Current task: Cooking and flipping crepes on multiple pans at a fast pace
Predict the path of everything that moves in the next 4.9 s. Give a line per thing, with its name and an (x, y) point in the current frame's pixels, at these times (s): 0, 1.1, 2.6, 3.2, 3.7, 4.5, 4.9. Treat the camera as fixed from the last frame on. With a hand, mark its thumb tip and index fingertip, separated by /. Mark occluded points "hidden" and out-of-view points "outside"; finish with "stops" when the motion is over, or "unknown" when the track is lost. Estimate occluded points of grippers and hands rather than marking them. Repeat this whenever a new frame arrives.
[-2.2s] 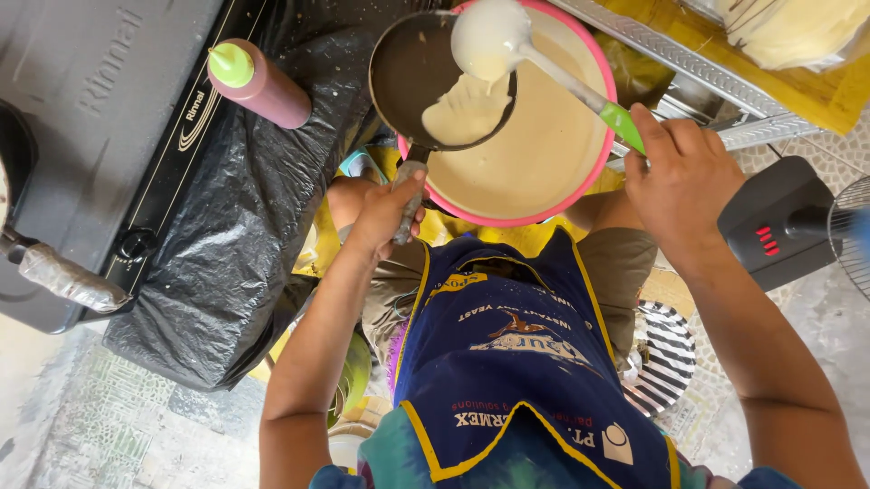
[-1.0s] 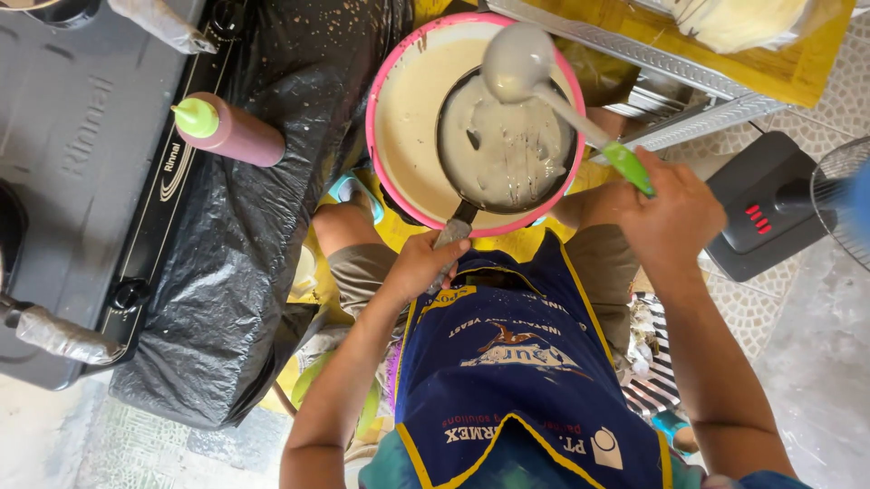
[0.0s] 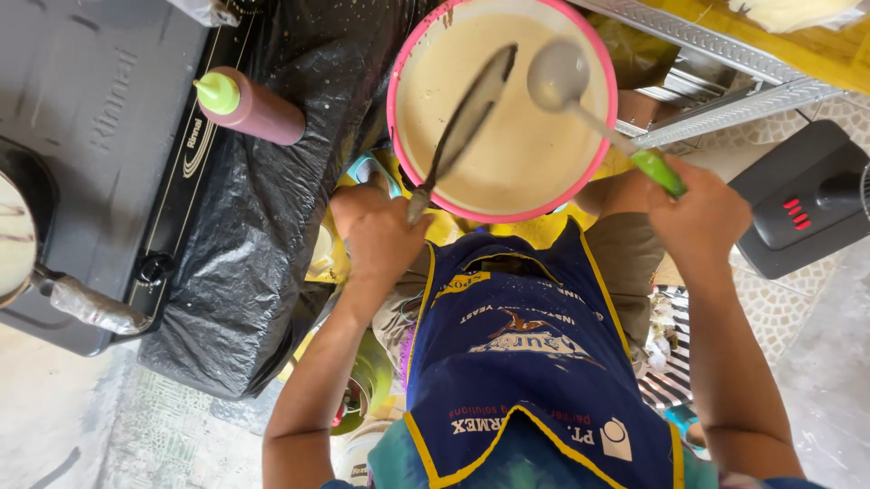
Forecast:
black crepe pan with wrapped handle: (472, 114) (500, 99) outside outside outside outside (7, 13)
black crepe pan with wrapped handle: (207, 11) (207, 11) (207, 11) (207, 11) (207, 11) (207, 11) outside
ladle with green handle: (601, 126) (567, 203) (578, 198) stops
metal tray with stacked crepes: (795, 11) (795, 11) outside outside outside stops
left hand: (442, 216)/(414, 215) (426, 206)/(413, 200) outside outside outside (246, 297)/(235, 297) (123, 105)/(143, 117)
right hand: (660, 183)/(670, 158) (546, 207)/(562, 184) outside outside outside outside outside

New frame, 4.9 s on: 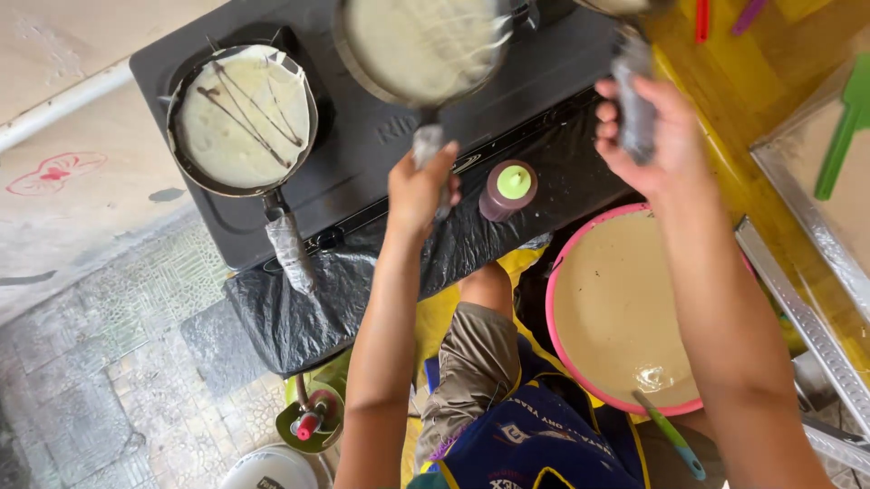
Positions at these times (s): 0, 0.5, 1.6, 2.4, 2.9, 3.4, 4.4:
black crepe pan with wrapped handle: (424, 34) outside (528, 6) stops
black crepe pan with wrapped handle: (625, 7) (808, 173) hidden hidden hidden (846, 114) (668, 123)
left hand: (451, 147)/(449, 158) (511, 63)/(510, 77) (497, 316)/(477, 331) (537, 342)/(507, 348) (637, 362)/(613, 356) (854, 350)/(852, 294) (681, 334)/(694, 291)
right hand: (644, 86)/(610, 97) (843, 347)/(782, 302) outside outside outside outside/(821, 307) unknown

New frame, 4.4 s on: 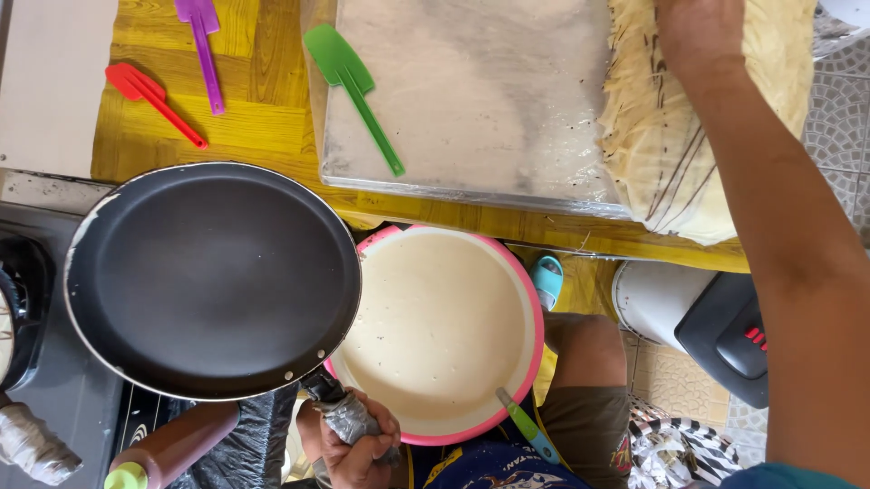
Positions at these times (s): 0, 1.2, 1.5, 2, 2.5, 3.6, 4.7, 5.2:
black crepe pan with wrapped handle: (213, 281) outside (311, 479) (389, 447) (345, 456) (331, 449) (318, 403) (327, 375)
ladle with green handle: (522, 420) (522, 420) (522, 420) (522, 420) (522, 420) (521, 383) (425, 378) (401, 428)
chocolate squeeze bottle with green cap: (177, 443) (190, 410) (416, 460) (491, 454) (393, 451) (172, 450) stops
left hand: (381, 442)/(360, 394) outside outside outside outside outside (335, 480)/outside (384, 480)/(398, 478)

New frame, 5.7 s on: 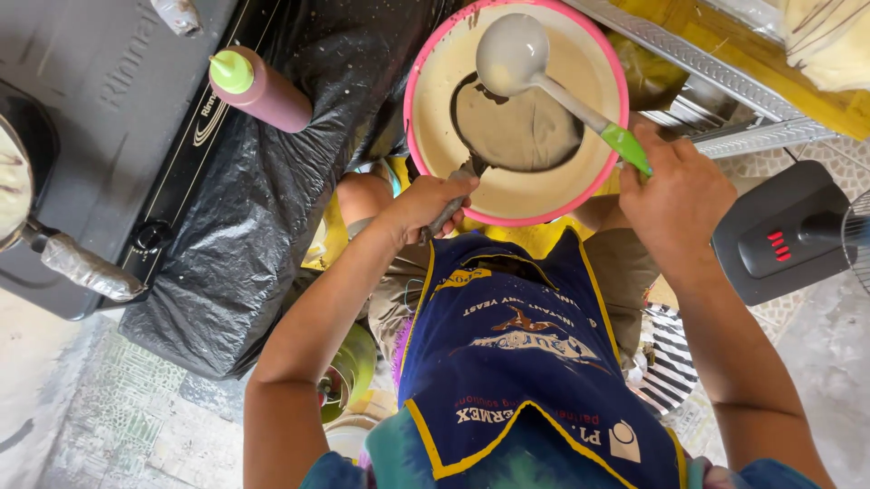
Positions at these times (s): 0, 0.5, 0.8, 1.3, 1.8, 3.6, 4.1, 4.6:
black crepe pan with wrapped handle: (11, 183) (11, 183) (11, 183) (11, 183) (11, 183) outside outside hidden
black crepe pan with wrapped handle: (518, 120) (539, 104) (528, 103) (534, 120) (505, 124) outside hidden hidden
ladle with green handle: (571, 103) (601, 97) (617, 82) (602, 172) (570, 204) (595, 207) stops
left hand: (474, 179)/(465, 205) (482, 219)/(473, 234) (472, 220)/(463, 234) (419, 204)/(403, 194) (412, 208)/(410, 209) (56, 238)/(98, 234) unknown
right hand: (629, 168)/(639, 132) (663, 174)/(673, 143) (667, 167)/(689, 137) (638, 204)/(636, 187) (574, 212)/(590, 209) (709, 126)/(661, 105) outside outside

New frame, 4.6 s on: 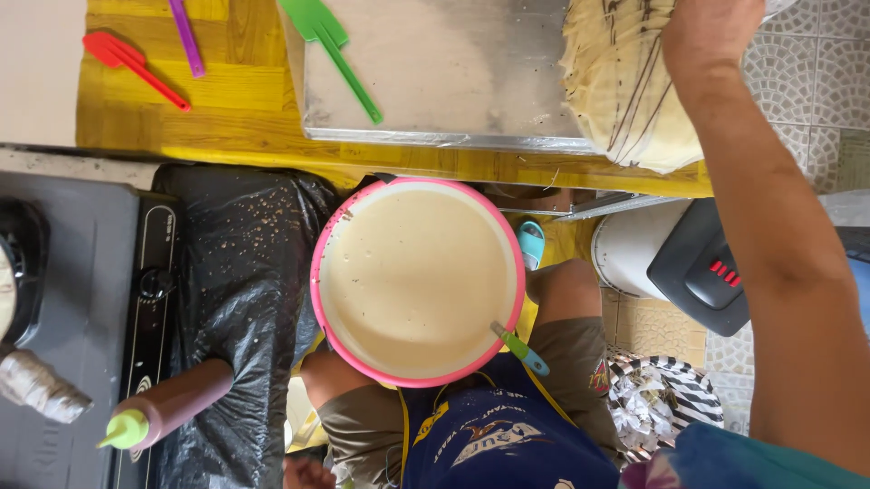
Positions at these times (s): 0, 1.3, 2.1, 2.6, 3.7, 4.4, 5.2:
black crepe pan with wrapped handle: hidden (253, 447) (368, 400) (290, 416) outside (336, 365) (340, 340)
ladle with green handle: (515, 345) (515, 345) (515, 345) (515, 345) hidden (512, 291) (420, 348)
chocolate squeeze bottle with green cap: (171, 403) (368, 395) (495, 401) (355, 401) hidden (175, 416) (175, 416)
right hand: (692, 12)/(693, 14) (339, 432)/(331, 365) (467, 435)/(461, 359) (339, 452)/(326, 381) (318, 397)/(296, 365) (559, 314)/(562, 311) (515, 378)/(489, 363)

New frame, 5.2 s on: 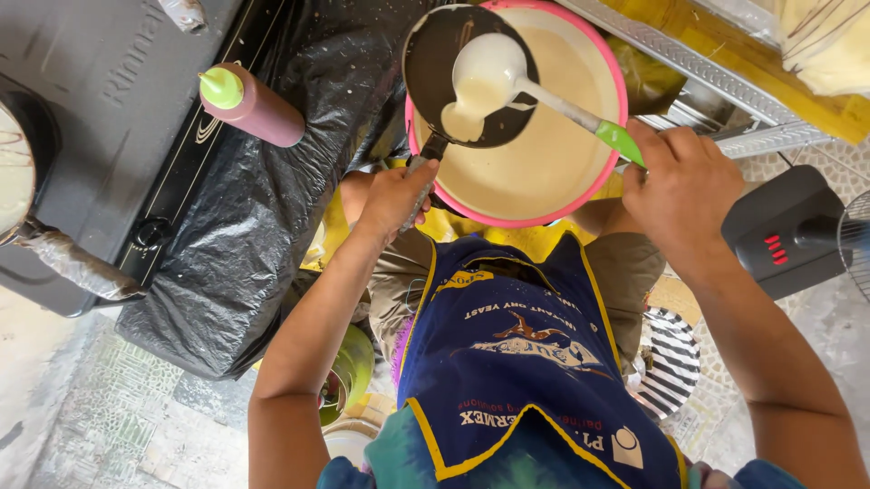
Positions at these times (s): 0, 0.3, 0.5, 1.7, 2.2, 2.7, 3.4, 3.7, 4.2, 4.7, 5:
black crepe pan with wrapped handle: (182, 12) (182, 12) (182, 12) (182, 12) (182, 12) (182, 12) (182, 12) (182, 12) outside outside outside
black crepe pan with wrapped handle: (470, 76) (451, 84) (467, 77) (543, 116) (540, 122) (515, 121) (505, 97) (483, 68) outside outside outside
ladle with green handle: (557, 105) (557, 75) (551, 85) (610, 104) (601, 171) (571, 200) (564, 215) stops
left hand: (434, 165)/(430, 192) (421, 179)/(427, 206) (452, 199)/(462, 216) (484, 221)/(477, 241) (433, 214)/(416, 200) (435, 207)/(422, 202) (444, 204)/(427, 208) (437, 190)/(419, 194) (390, 116)/(403, 138) outside outside
right hand: (641, 163)/(633, 129) (633, 142)/(632, 108) (640, 156)/(630, 122) (662, 174)/(680, 149) (634, 207)/(635, 187) (596, 223)/(590, 206) (520, 190)/(529, 167) (249, 36)/(253, 11) outside outside (818, 23)/(771, 11)

